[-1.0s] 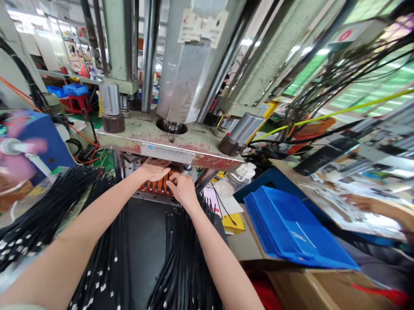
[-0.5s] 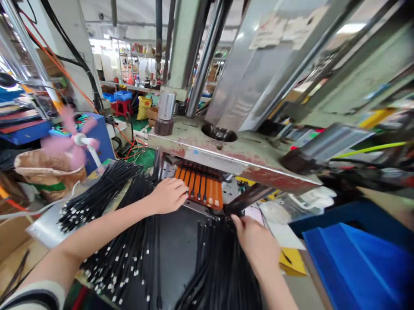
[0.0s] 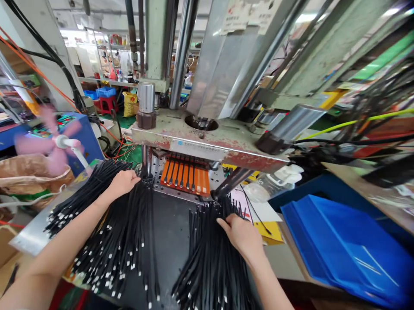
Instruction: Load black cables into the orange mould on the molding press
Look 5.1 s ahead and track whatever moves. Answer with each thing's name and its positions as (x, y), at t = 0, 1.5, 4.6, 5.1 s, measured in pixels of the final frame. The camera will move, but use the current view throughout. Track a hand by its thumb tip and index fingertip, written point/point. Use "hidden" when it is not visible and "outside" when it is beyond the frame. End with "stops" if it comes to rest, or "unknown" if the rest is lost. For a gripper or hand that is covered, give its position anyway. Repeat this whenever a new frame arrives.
pair of black cables: hidden (217, 170) (206, 175) (206, 175)
left hand: (138, 178)/(134, 181) (228, 179)/(225, 171) unknown
right hand: (223, 218)/(228, 224) (206, 175)/(205, 180) unknown

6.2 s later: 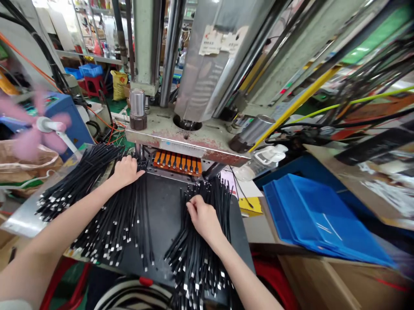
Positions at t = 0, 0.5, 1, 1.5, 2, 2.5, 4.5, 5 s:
pair of black cables: hidden hidden (149, 219) (228, 186) (180, 191) (158, 198) (145, 205) (145, 205)
left hand: (145, 170)/(135, 163) (143, 175)/(139, 173) (156, 184)/(155, 184) (153, 197)/(152, 202) (173, 162)/(177, 162) (160, 151)/(152, 151) unknown
right hand: (190, 202)/(190, 205) (188, 194)/(186, 197) (185, 203)/(186, 205) (229, 186)/(228, 192) (181, 180)/(181, 183) (151, 202)/(149, 207) unknown

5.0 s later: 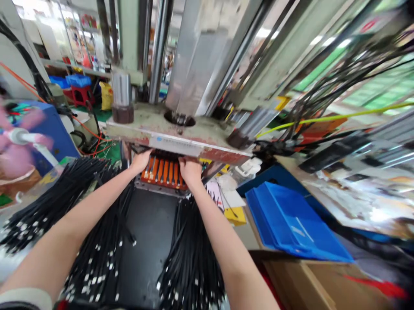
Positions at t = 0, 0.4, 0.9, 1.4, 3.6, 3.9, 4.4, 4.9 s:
pair of black cables: (126, 221) (126, 221) (126, 221) (126, 221) (149, 170) stops
bunch of moulded black cables: hidden (171, 173) (177, 184) (86, 176) hidden hidden hidden hidden
left hand: (155, 147)/(157, 144) (172, 155)/(170, 164) (180, 193)/(180, 194) (95, 176)/(100, 165) (160, 153)/(163, 152) (138, 177)/(136, 178) (147, 176)/(144, 179) (177, 167)/(169, 171)
right hand: (179, 158)/(181, 161) (177, 155)/(175, 157) (225, 183)/(223, 193) (227, 226)/(225, 222) (155, 167)/(159, 166) (195, 205)/(202, 211) (172, 205)/(172, 206) (157, 199)/(152, 202)

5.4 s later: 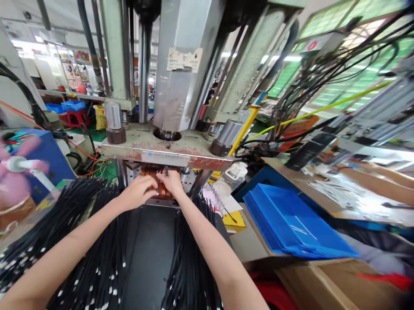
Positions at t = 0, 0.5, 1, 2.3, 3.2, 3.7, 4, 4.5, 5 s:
pair of black cables: (161, 181) (158, 183) (154, 186) (159, 183) stops
pair of black cables: hidden hidden hidden (177, 223) (190, 212) (163, 182) (176, 177) (170, 182) (169, 186)
left hand: (157, 191)/(158, 187) (157, 183)/(160, 176) (157, 174)/(159, 171) (166, 222)/(162, 216) (183, 200)/(184, 206) (183, 166)/(181, 169) (174, 174)/(175, 166) (170, 197)/(172, 185) (174, 170)/(173, 167)
right hand: (158, 173)/(158, 177) (163, 176)/(161, 176) (173, 186)/(173, 187) (178, 217)/(176, 220) (179, 205)/(179, 216) (164, 210)/(163, 211) (168, 177)/(170, 181) (171, 176)/(168, 174) (169, 180)/(170, 180)

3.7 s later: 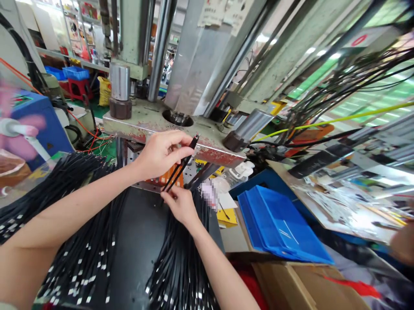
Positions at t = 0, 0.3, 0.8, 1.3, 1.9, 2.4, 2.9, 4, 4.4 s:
pair of black cables: (180, 167) (183, 164) (172, 169) (171, 174) (171, 166) stops
pair of black cables: hidden hidden hidden hidden hidden hidden (176, 206) (181, 171) (175, 175)
left hand: (194, 153)/(190, 156) (179, 161)/(182, 152) (169, 184)/(172, 172) (177, 157)/(175, 153) (122, 174)/(114, 169) (122, 172)/(122, 172) (182, 185)/(174, 195) (178, 193)/(183, 179) (182, 160)/(181, 154)
right hand: (161, 197)/(159, 197) (170, 163)/(170, 168) (173, 163)/(170, 160) (170, 166)/(170, 167) (195, 210)/(198, 216) (196, 207)/(198, 204) (179, 197)/(176, 203) (184, 163)/(178, 166) (179, 174)/(178, 171)

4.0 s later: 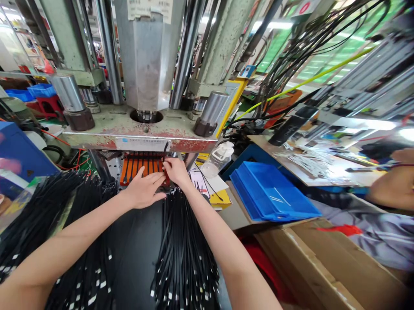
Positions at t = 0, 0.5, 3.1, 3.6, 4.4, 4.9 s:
pair of black cables: hidden hidden hidden hidden (119, 228) (117, 215)
left hand: (165, 193)/(167, 177) (164, 158)/(163, 152) unknown
right hand: (165, 161)/(161, 166) (163, 173)/(162, 170) (232, 220)/(231, 219) (167, 216)/(169, 214) (134, 200)/(155, 165) (122, 196)/(128, 193)

